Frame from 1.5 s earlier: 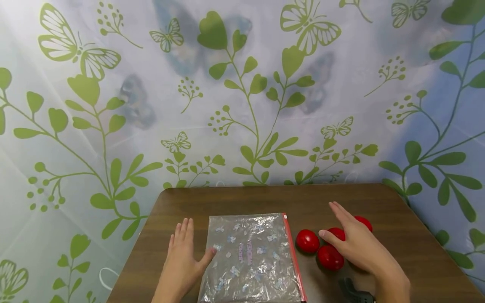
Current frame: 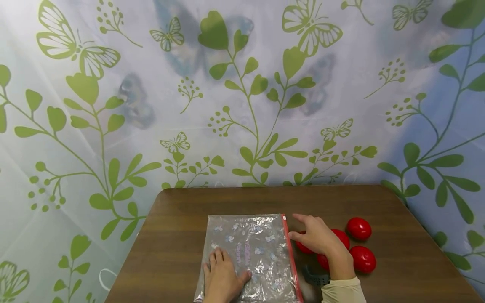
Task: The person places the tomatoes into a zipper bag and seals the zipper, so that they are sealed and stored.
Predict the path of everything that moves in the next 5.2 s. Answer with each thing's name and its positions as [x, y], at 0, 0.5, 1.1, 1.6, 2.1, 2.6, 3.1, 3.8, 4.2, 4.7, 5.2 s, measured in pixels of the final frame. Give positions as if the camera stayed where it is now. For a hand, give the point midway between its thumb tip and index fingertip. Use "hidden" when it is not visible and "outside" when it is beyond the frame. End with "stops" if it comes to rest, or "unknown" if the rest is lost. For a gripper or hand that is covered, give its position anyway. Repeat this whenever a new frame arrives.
clear zipper bag with red seal: [249, 258] [245, 253] [238, 249] [234, 248] [231, 247] [230, 246] [230, 246] [229, 245] stops
left hand: [239, 263] [236, 260] [225, 255] [219, 253] [217, 250] [217, 250] [217, 251] [217, 251] [218, 250] [222, 244] [244, 248]
right hand: [294, 227] [290, 228] [285, 230] [281, 234] [277, 237] [272, 237] [270, 238] [269, 232] stops

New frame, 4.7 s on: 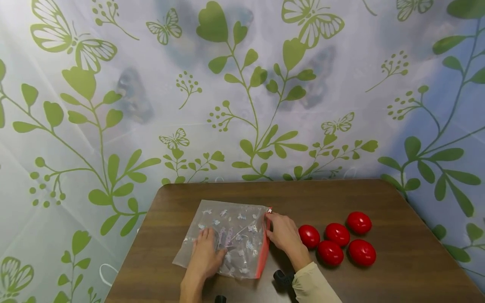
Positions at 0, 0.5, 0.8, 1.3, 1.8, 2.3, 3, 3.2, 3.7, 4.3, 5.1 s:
left hand: [222, 239] [244, 243] [257, 249] [271, 255] [269, 254] [260, 261] [260, 256] [260, 253] [262, 248] stops
right hand: [269, 225] [269, 226] [269, 226] [269, 227] [269, 227] [268, 228] [268, 229] [268, 228] [268, 228] [280, 219] [334, 227]

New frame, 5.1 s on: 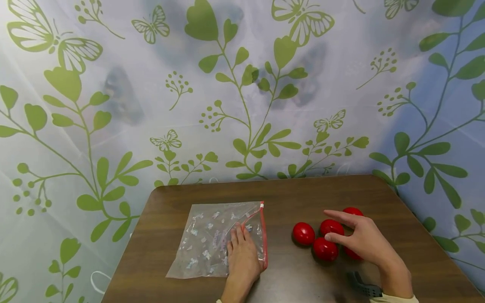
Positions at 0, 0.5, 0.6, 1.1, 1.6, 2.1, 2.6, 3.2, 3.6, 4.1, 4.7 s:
red tomato: [355, 249] [355, 249] [355, 249] [355, 249] [355, 249] [356, 247] [356, 247] [358, 248] [353, 242] [330, 233] [310, 230]
right hand: [328, 225] [350, 233] [355, 236] [371, 243] [369, 247] [366, 247] [366, 247] [367, 248] [360, 242] [338, 234] [318, 228]

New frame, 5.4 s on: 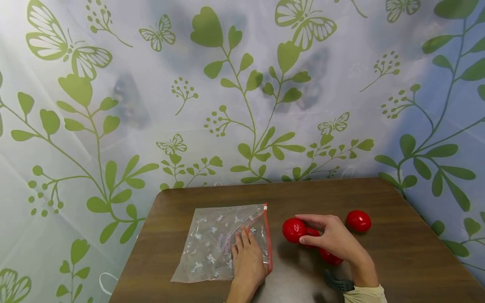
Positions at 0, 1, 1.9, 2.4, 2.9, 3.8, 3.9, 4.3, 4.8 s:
red tomato: [294, 230] [271, 233] [262, 237] [257, 238] [257, 237] [249, 235] [249, 236] [246, 235] [239, 237]
right hand: [302, 229] [276, 231] [265, 237] [261, 238] [261, 238] [254, 237] stops

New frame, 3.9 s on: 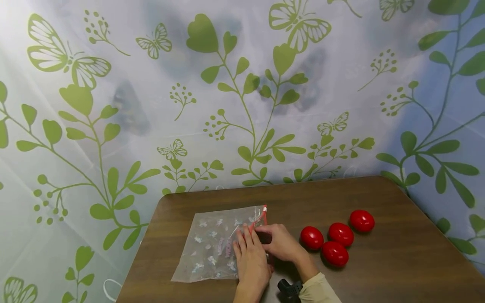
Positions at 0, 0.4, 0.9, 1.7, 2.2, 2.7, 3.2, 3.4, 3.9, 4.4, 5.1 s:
red tomato: [250, 238] [247, 238] [241, 240] stops
right hand: [257, 239] [256, 240] [258, 239] [317, 229] [353, 228] [382, 227] [392, 225] [388, 225] [378, 224] stops

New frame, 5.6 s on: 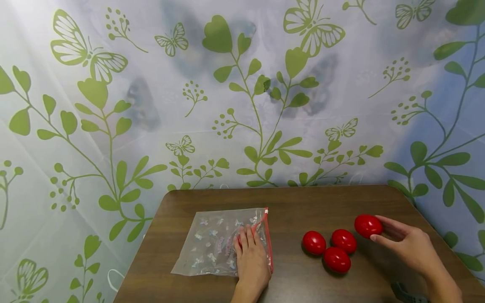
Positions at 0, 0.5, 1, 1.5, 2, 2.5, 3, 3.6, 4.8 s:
red tomato: [368, 226] [350, 229] [323, 230] [303, 230] [291, 227] [279, 230] [271, 235] [267, 240] [263, 241]
right hand: [378, 228] [358, 230] [332, 231] [311, 230] [299, 227] [286, 230] [277, 234] [272, 240] [268, 241]

